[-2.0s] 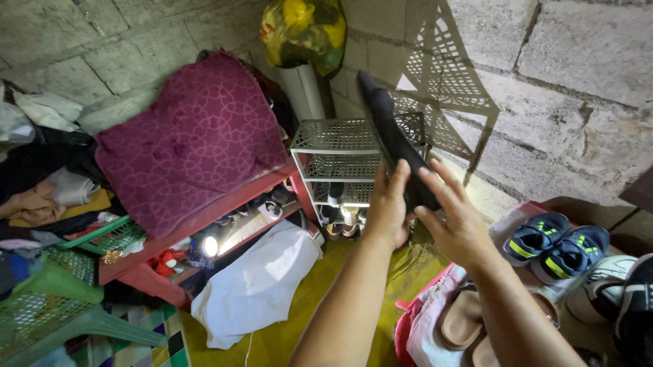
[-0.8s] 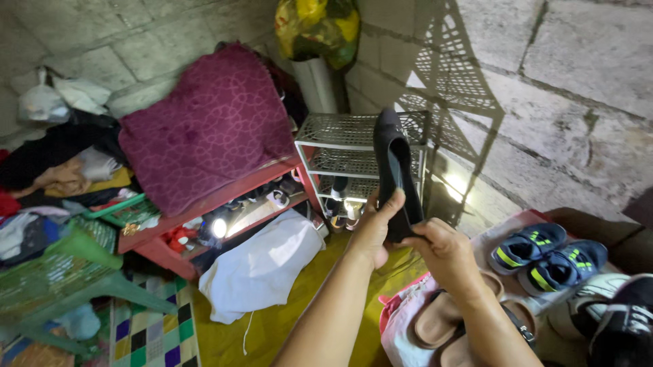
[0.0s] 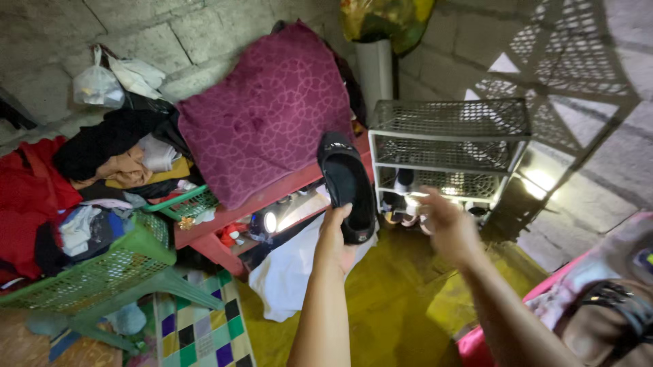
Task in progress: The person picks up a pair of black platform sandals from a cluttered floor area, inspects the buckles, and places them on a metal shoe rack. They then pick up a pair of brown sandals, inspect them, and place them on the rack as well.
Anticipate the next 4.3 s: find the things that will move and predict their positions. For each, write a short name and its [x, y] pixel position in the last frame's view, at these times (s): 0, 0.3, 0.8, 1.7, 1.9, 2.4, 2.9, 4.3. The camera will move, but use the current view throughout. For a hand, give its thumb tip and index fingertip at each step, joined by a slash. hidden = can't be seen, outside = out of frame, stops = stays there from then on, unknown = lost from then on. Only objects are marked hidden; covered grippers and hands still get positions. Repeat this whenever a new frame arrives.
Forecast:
black flat shoe: [347, 187] [336, 186] [371, 161] [390, 210] [391, 228] [394, 228] [398, 217] [388, 198]
left hand: [348, 203]/[350, 188] [335, 207]/[347, 199] [361, 184]/[363, 170] [357, 192]/[368, 202] [362, 205]/[369, 214] [372, 209]/[381, 211] [384, 214]/[388, 215] [383, 217]/[386, 218]
right hand: [435, 228]/[419, 189] [369, 253]/[365, 222] [416, 178]/[417, 180] [430, 218]/[425, 223] [424, 243]/[422, 245] [420, 249]/[419, 247] [413, 239]/[412, 234] [411, 220]/[416, 217]

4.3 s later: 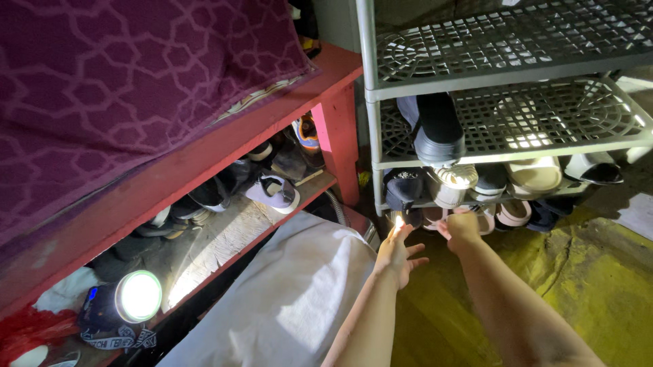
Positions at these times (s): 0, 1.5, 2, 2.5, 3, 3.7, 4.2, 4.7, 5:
left hand: [402, 223]/[404, 221] outside unknown
right hand: [445, 214]/[451, 205] outside/[593, 160] unknown

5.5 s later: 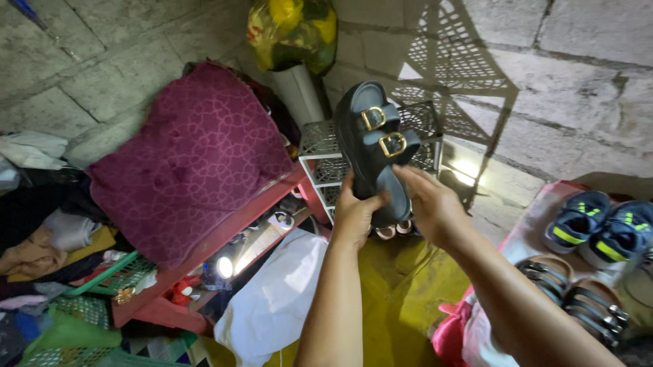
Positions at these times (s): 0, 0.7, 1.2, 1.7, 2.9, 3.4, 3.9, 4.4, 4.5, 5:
black platform sandal with gold buckles: [374, 153] [378, 133] [364, 146] [366, 152] [364, 171] [377, 173] [374, 188] [358, 181] [347, 165] [341, 163]
left hand: [390, 195]/[370, 164] [374, 190]/[348, 146] [361, 174]/[359, 157] [352, 173]/[355, 169] [345, 197]/[327, 169] [354, 162]/[335, 143] [359, 163]/[348, 154] [368, 192]/[342, 157] [366, 189]/[326, 152] [358, 194]/[308, 146]
right hand: [416, 199]/[396, 175] [432, 154]/[395, 153] [458, 139]/[418, 142] [380, 207]/[385, 164] [414, 111]/[397, 100] [408, 117]/[396, 107] [400, 125]/[387, 118] [387, 145]/[385, 137] [378, 172]/[378, 141] [367, 197]/[356, 160]

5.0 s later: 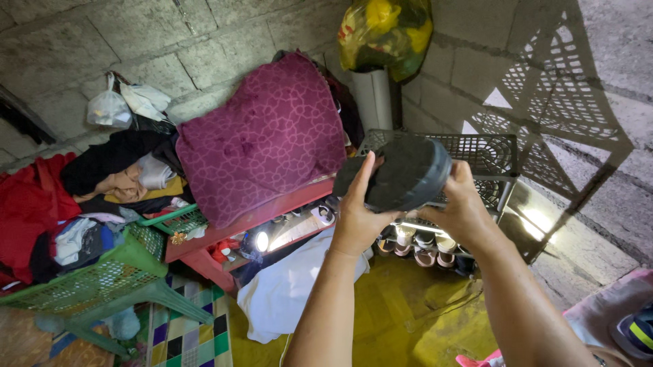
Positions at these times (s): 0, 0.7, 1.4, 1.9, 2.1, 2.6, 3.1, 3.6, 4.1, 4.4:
black platform sandal with gold buckles: [398, 175] [405, 178] [394, 182] [399, 182] [399, 182] [400, 189] [396, 176] [392, 182] [397, 198] [401, 201]
left hand: [406, 210]/[370, 150] [409, 218]/[378, 155] [386, 191]/[380, 171] [383, 188]/[380, 172] [383, 188]/[382, 173] [377, 182]/[377, 166] [381, 174]/[368, 155] [381, 178]/[367, 158] [379, 178]/[377, 165] [383, 177]/[381, 167]
right hand: [415, 217]/[414, 177] [411, 216]/[408, 200] [398, 194]/[420, 171] [401, 190]/[420, 172] [402, 188]/[420, 174] [439, 176]/[440, 158] [420, 197]/[439, 163] [418, 201]/[433, 170] [421, 224]/[413, 187] [419, 224]/[416, 190]

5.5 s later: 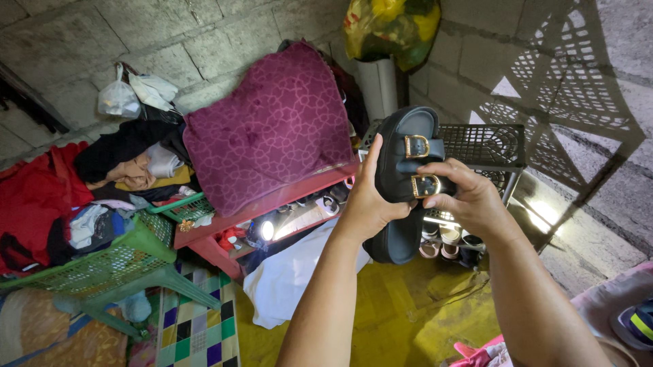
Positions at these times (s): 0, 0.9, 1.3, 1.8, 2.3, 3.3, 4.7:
black platform sandal with gold buckles: [406, 181] [405, 181] [406, 178] [407, 172] [410, 159] [409, 170] [400, 177]
left hand: [412, 209]/[374, 135] [408, 213]/[374, 135] [408, 211]/[375, 134] [406, 212]/[376, 134] [409, 215]/[385, 135] [411, 214]/[370, 138] [406, 218]/[362, 141]

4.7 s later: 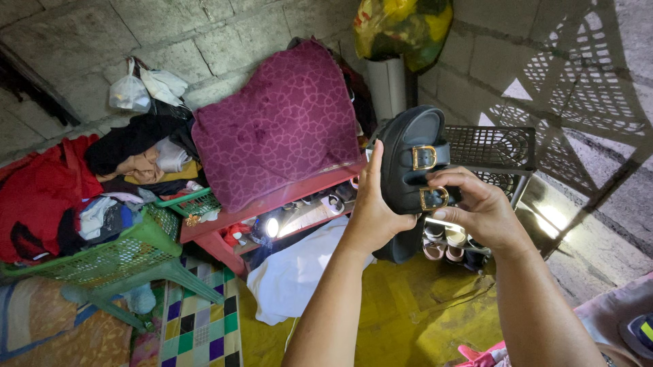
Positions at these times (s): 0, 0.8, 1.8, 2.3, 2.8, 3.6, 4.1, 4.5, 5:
black platform sandal with gold buckles: [411, 177] [411, 174] [394, 170] [405, 162] [411, 166] [408, 169] [423, 153] [416, 159] [411, 166]
left hand: [416, 219]/[373, 141] [418, 218]/[374, 142] [418, 200]/[347, 148] [423, 204]/[385, 146] [428, 211]/[416, 169] [421, 207]/[407, 173] [412, 201]/[422, 185] [414, 206]/[415, 176] [436, 221]/[422, 178]
right hand: [433, 216]/[431, 186] [431, 221]/[430, 183] [460, 173]/[452, 183] [447, 181]/[438, 167] [443, 186]/[442, 183] [437, 199]/[436, 179] [435, 211]/[439, 189] [444, 190]/[441, 184] [439, 188]/[438, 185]

